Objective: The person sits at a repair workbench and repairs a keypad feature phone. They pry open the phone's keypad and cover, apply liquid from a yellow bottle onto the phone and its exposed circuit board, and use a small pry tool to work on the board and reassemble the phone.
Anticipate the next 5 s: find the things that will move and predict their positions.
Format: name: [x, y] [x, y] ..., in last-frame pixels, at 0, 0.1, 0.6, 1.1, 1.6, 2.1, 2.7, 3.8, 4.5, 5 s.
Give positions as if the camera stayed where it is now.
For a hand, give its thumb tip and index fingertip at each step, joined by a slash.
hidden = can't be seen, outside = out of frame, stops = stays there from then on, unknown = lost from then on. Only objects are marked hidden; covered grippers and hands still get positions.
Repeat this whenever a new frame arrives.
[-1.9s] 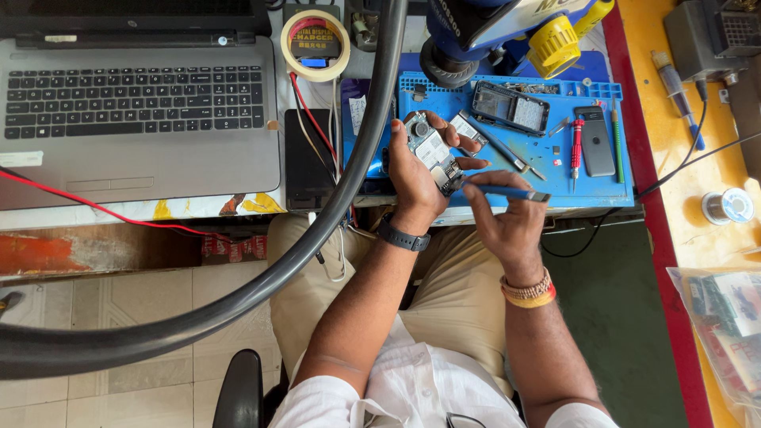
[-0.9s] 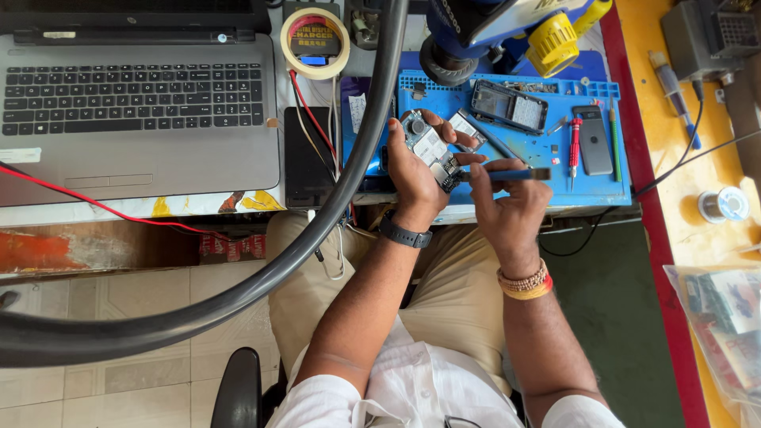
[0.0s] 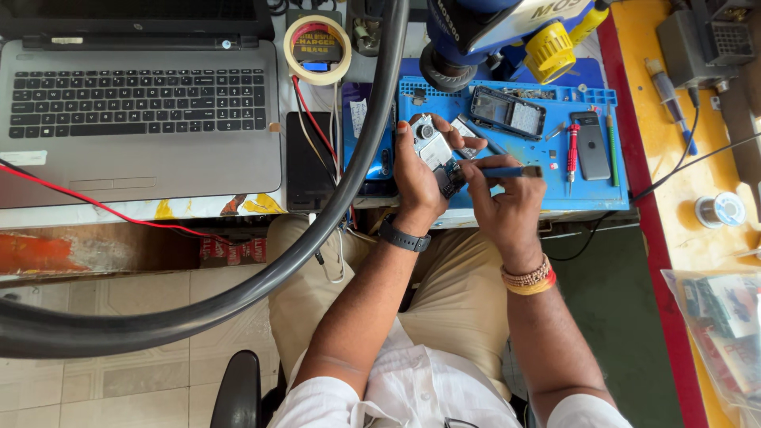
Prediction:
blue metal pry tool: [502, 172] [488, 181] [498, 171] [497, 170] [504, 176] [489, 189] [503, 169] [494, 191] [514, 188] [510, 201]
left hand: [395, 122]/[442, 130] [396, 122]/[443, 131] [400, 122]/[445, 131] [402, 122]/[449, 135] [401, 122]/[448, 134] [408, 121]/[452, 138] [414, 129]/[455, 142] [401, 119]/[446, 132] [399, 126]/[443, 132] [387, 129]/[432, 131]
right hand: [465, 167]/[474, 170] [459, 175]/[465, 175] [464, 164]/[474, 165] [458, 166]/[463, 168] [468, 168]/[470, 170] [459, 181]/[467, 178] [466, 165]/[479, 175] [469, 185]/[476, 181] [478, 176]/[480, 187] [473, 182]/[476, 194]

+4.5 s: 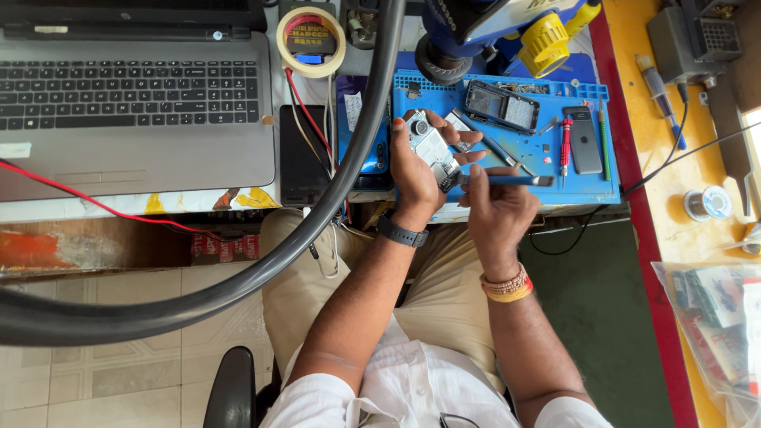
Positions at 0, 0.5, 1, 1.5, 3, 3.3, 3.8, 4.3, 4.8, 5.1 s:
blue metal pry tool: [509, 181] [505, 193] [501, 192] [502, 176] [500, 189] [501, 185] [500, 184] [493, 179] [493, 180] [501, 177]
left hand: [394, 119]/[438, 125] [382, 122]/[427, 124] [379, 122]/[425, 125] [410, 136]/[447, 135] [392, 119]/[438, 128] [390, 120]/[434, 127] [389, 119]/[434, 127] [396, 124]/[438, 129] stops

